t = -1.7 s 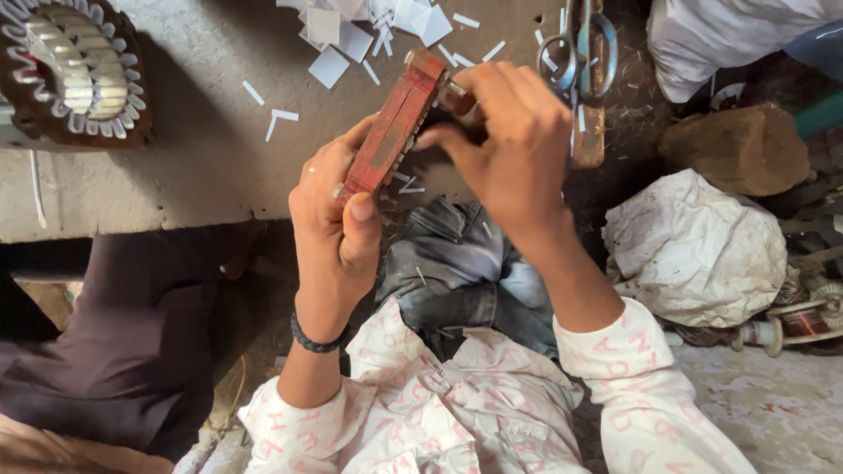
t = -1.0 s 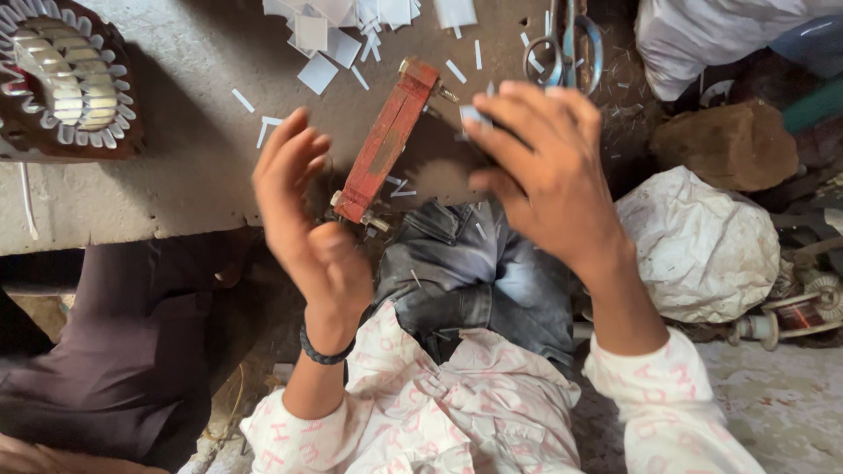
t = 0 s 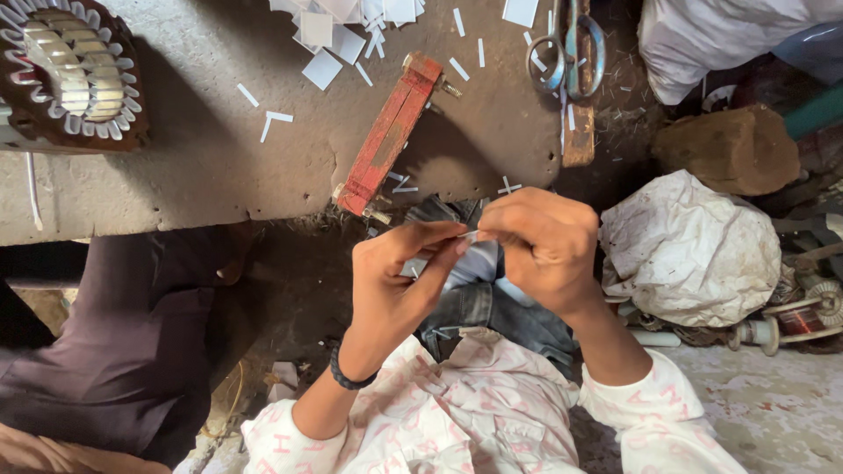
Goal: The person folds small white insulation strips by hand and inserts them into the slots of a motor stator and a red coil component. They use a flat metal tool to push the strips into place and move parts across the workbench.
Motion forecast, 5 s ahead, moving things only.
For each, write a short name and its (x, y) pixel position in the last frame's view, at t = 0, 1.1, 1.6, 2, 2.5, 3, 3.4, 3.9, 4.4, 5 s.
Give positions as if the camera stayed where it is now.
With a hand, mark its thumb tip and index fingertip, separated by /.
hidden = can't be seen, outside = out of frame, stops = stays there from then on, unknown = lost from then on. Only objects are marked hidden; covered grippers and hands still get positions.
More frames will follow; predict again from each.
red laminated stator core with bolts: (389, 136) (431, 91) (414, 103) (412, 106) (410, 111) (446, 72) (388, 130) stops
small white insulation paper square: (470, 236) hidden hidden (407, 159) hidden hidden hidden hidden hidden hidden
small white insulation paper square: (520, 11) hidden hidden hidden hidden (479, 88) (471, 185) (474, 248) (442, 261) (423, 143)
left hand: (462, 244)/(460, 229) (453, 100)/(437, 54) (409, 103)/(413, 73) (406, 113)/(410, 79) (393, 118)/(410, 80) (444, 85)/(446, 55) (355, 330)/(346, 318) (458, 260)/(459, 245) (428, 266)/(437, 265) (333, 236)/(319, 165)
right hand: (499, 223)/(489, 219) (425, 173)/(432, 164) (411, 148)/(416, 138) (415, 161)/(423, 151) (417, 126)/(455, 113) (458, 149)/(481, 91) (484, 202)/(483, 197) (488, 234)/(489, 230) (468, 254)/(451, 248) (439, 141)/(445, 133)

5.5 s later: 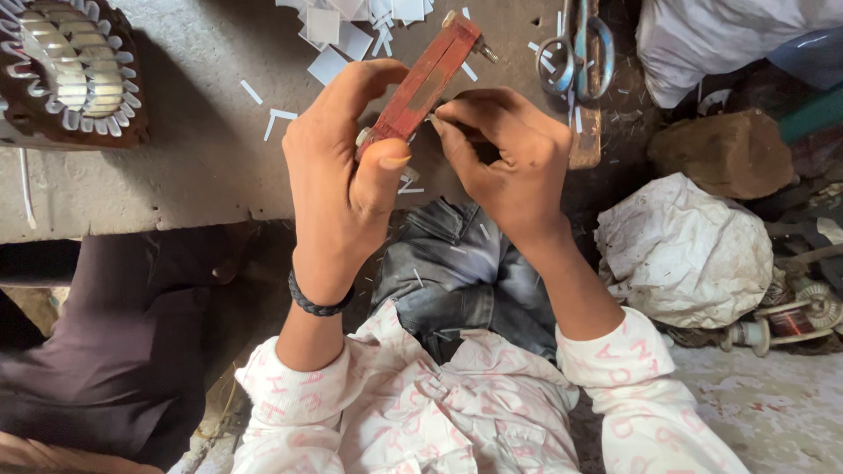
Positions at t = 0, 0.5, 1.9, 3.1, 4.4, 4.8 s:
red laminated stator core with bolts: (421, 87) (435, 73) (398, 140) (400, 147) (430, 89) (455, 52)
small white insulation paper square: hidden hidden (439, 13) (486, 246) (443, 114) hidden
left hand: (404, 150)/(397, 72) (424, 133)/(385, 25) (349, 226)/(346, 82) (479, 258)/(474, 248) (408, 161)/(405, 86) (448, 95)/(437, 70)
right hand: (443, 116)/(449, 107) (450, 126)/(454, 108) (451, 44)/outside (492, 240)/(501, 225) (459, 119)/(460, 101) (464, 105)/(466, 86)

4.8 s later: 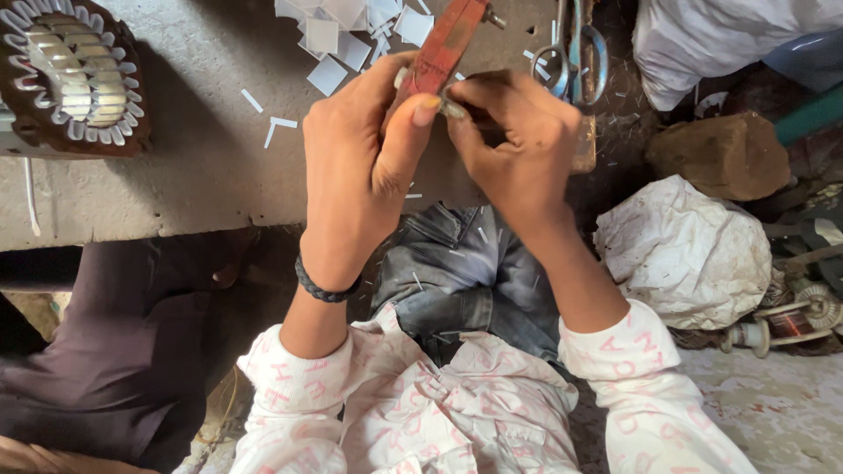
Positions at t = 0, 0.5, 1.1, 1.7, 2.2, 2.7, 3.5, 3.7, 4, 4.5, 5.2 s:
red laminated stator core with bolts: (443, 50) (444, 40) (413, 121) (391, 143) (391, 143) (391, 143) (391, 143) (391, 143) (391, 143) (385, 127) (425, 114)
small white insulation paper square: hidden hidden hidden (442, 107) (448, 186) (455, 155) (462, 257) (449, 264) (451, 250) (442, 187) (429, 168)
small white insulation paper square: (414, 26) (414, 26) (414, 26) (448, 90) (466, 112) stops
left hand: (434, 92)/(425, 69) (447, 69)/(417, 71) (379, 190)/(397, 100) (311, 237)/(339, 149) (328, 261)/(346, 239) (404, 250)/(413, 246) (457, 265)/(460, 257) (439, 264)/(444, 263) (394, 248)/(395, 239) (359, 142)/(358, 183) (415, 117)/(410, 127)
right hand: (453, 103)/(455, 84) (449, 99)/(467, 77) (466, 70)/(489, 57) (460, 143)/(457, 114) (458, 207)/(461, 191) (465, 144)/(469, 132) (492, 247)/(479, 244) (471, 261)/(458, 250) (471, 241)/(466, 235) (452, 189)/(462, 181) (426, 152)/(433, 140)

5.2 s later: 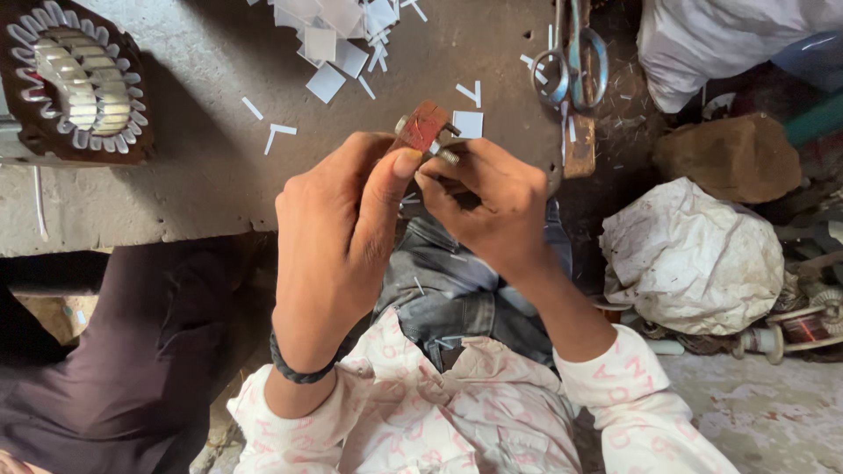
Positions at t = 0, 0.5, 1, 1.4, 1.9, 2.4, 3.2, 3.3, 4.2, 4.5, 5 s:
red laminated stator core with bolts: (421, 134) (415, 123) (408, 128) (418, 134) (435, 107) (404, 155) (404, 155) (404, 155) (407, 145) stops
small white insulation paper square: (426, 187) (416, 174) (411, 178) hidden hidden hidden hidden hidden hidden hidden hidden
small white insulation paper square: (468, 124) (468, 124) (468, 124) (468, 124) (458, 132) (482, 204) (483, 276) (479, 278) (436, 182) (422, 165) (430, 170)
left hand: (409, 144)/(405, 150) (398, 133)/(402, 138) (390, 139)/(395, 143) (402, 148)/(403, 133) (426, 115)/(383, 69) (439, 294)/(442, 290) (468, 284)/(475, 276) (460, 286)/(471, 281) (382, 198)/(385, 165) (376, 199)/(388, 174) (376, 199)/(396, 164)
right hand: (423, 172)/(430, 160) (423, 179)/(433, 164) (416, 180)/(444, 163) (415, 164)/(470, 151) (460, 196)/(473, 134) (493, 214)/(499, 215) (508, 268)/(501, 271) (503, 274)/(492, 272) (449, 187)/(454, 176) (437, 165)/(440, 153) (440, 174)/(446, 153)

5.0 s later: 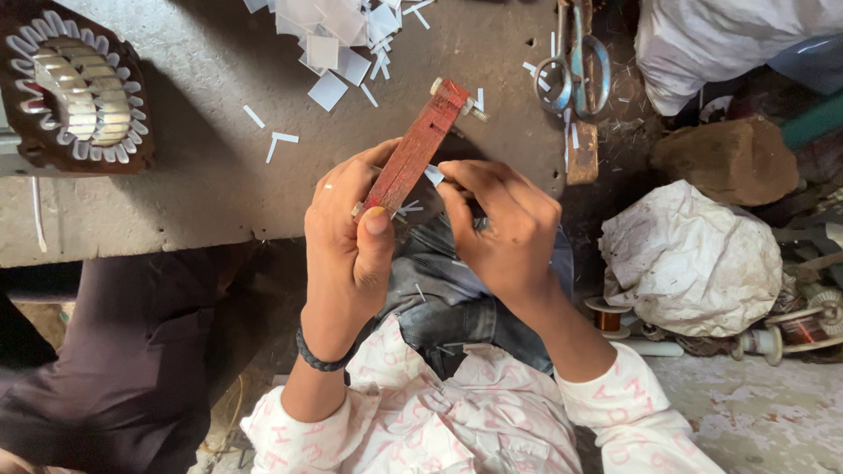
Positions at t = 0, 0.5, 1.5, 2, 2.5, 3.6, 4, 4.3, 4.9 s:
red laminated stator core with bolts: (414, 150) (412, 153) (409, 159) (409, 159) (409, 159) (425, 134) (444, 108) (447, 106) (424, 156)
small white insulation paper square: (327, 91) (327, 91) (332, 144) (345, 260) (448, 277) (440, 152) (454, 147) (450, 142) hidden
left hand: (380, 207)/(399, 170) (379, 215)/(398, 176) (346, 198)/(320, 146) (331, 256)/(329, 257) (435, 289)/(434, 281) (384, 202)/(400, 168) (407, 168)/(423, 133) (405, 172)/(421, 127) (373, 239)/(401, 146)
right hand: (443, 179)/(449, 159) (433, 157)/(468, 140) (458, 145)/(483, 145) (463, 207)/(482, 187) (471, 266)/(466, 263) (454, 153)/(458, 140) (452, 153)/(462, 132) (459, 149)/(469, 134) (453, 128)/(490, 114)

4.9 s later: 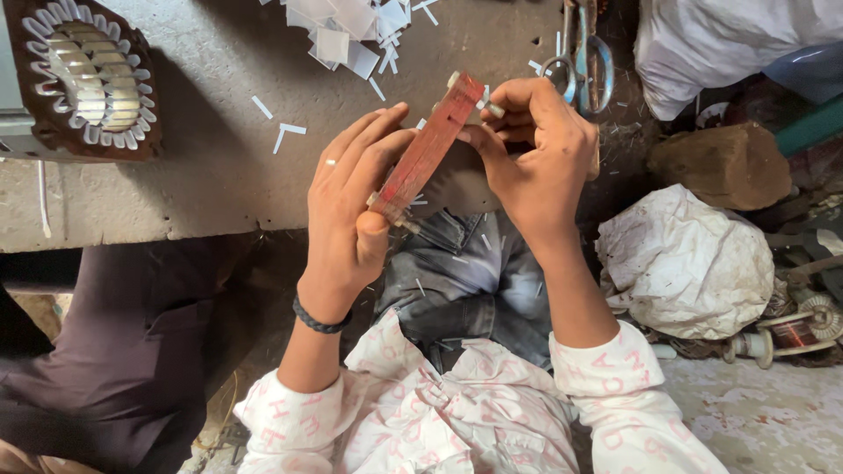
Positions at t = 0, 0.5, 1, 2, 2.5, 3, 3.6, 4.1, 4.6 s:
red laminated stator core with bolts: (428, 147) (401, 133) (432, 154) (417, 152) (417, 152) (417, 152) (417, 152) (459, 56) (462, 55)
small white insulation paper square: (332, 46) (332, 46) (332, 46) (288, 112) (447, 262) (453, 269) (455, 245) hidden hidden
left hand: (379, 221)/(407, 135) (327, 160)/(359, 126) (421, 237)/(411, 192) (278, 129)/(263, 117) (435, 274)/(432, 257) (441, 278)/(446, 268) (365, 252)/(373, 236) (446, 96)/(435, 71) (457, 84)/(442, 70)
right hand: (457, 121)/(494, 107) (471, 112)/(486, 105) (467, 115)/(478, 108) (501, 116)/(508, 109) (452, 258)/(464, 237) (472, 257)/(465, 254) (463, 242)/(470, 230) (475, 127)/(481, 112) (460, 113)/(472, 98)

